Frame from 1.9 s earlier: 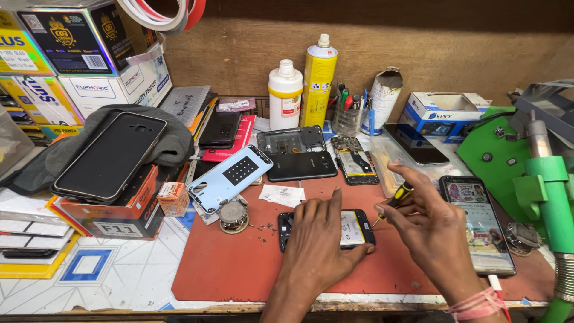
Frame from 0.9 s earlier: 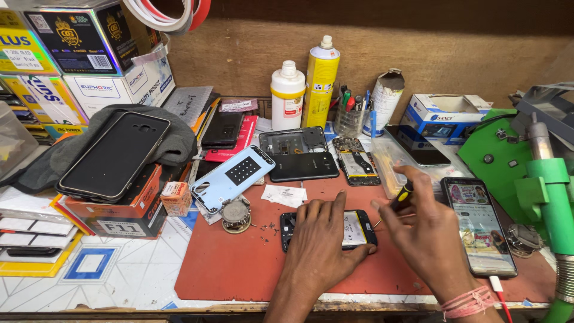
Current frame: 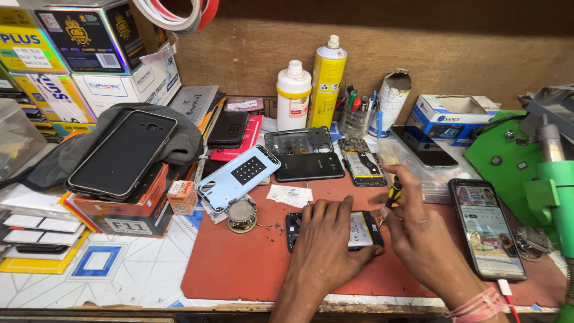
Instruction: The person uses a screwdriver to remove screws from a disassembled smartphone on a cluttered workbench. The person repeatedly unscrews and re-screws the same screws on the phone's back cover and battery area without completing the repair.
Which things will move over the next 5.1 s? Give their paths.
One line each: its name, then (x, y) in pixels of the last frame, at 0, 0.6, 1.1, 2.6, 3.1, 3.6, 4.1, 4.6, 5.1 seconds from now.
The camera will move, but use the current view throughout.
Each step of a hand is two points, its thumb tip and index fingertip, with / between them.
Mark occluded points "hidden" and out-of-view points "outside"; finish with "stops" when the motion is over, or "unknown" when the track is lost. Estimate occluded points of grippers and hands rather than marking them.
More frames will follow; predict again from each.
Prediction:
yellow and black screwdriver: (391, 199) (401, 201) (399, 201) (407, 202) (407, 206) (401, 204) (403, 206) (401, 210) (422, 220)
left hand: (381, 254)/(345, 199) (380, 254)/(348, 203) (379, 253)/(347, 211) (379, 254)/(351, 213) (381, 256)/(350, 204) (378, 254)/(350, 206) (379, 256)/(349, 207) (314, 203)/(308, 186) (213, 196)/(255, 212)
right hand: (387, 212)/(395, 164) (384, 209)/(409, 162) (385, 214)/(403, 164) (397, 212)/(415, 166) (392, 214)/(418, 171) (389, 217)/(405, 171) (384, 214)/(406, 175) (379, 215)/(406, 179) (407, 221)/(452, 198)

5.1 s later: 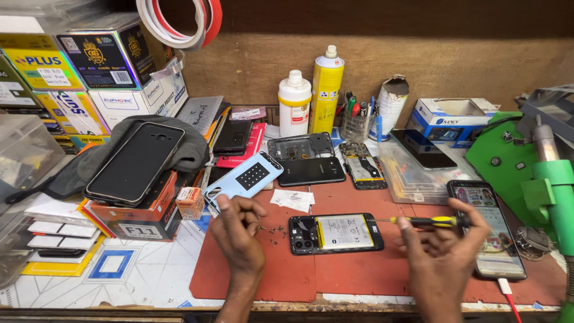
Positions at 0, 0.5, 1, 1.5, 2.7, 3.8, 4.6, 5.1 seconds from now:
yellow and black screwdriver: (418, 221) (322, 214) (305, 224) (302, 226) (376, 209) (421, 222) stops
left hand: (216, 201)/(257, 216) (206, 197)/(246, 214) (215, 198)/(254, 216) (218, 197)/(255, 218) (334, 241)/(312, 225) (340, 254)/(321, 213) stops
right hand: (403, 222)/(446, 199) (321, 215)/(347, 187) (298, 229)/(317, 194) (296, 231)/(313, 197) (379, 204)/(403, 187) (423, 218)/(441, 198) stops

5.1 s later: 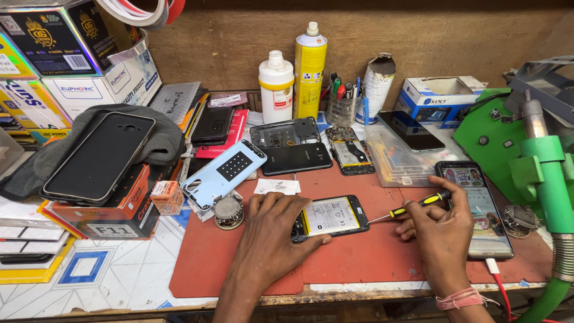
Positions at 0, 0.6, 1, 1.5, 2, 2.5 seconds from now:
yellow and black screwdriver: (409, 208) (409, 205) (404, 204) (374, 194) (383, 195) (382, 195)
right hand: (408, 202)/(430, 180) (404, 202)/(436, 168) (395, 200)/(425, 162) (370, 206)/(361, 155) (378, 199)/(385, 153) (372, 200)/(378, 153)

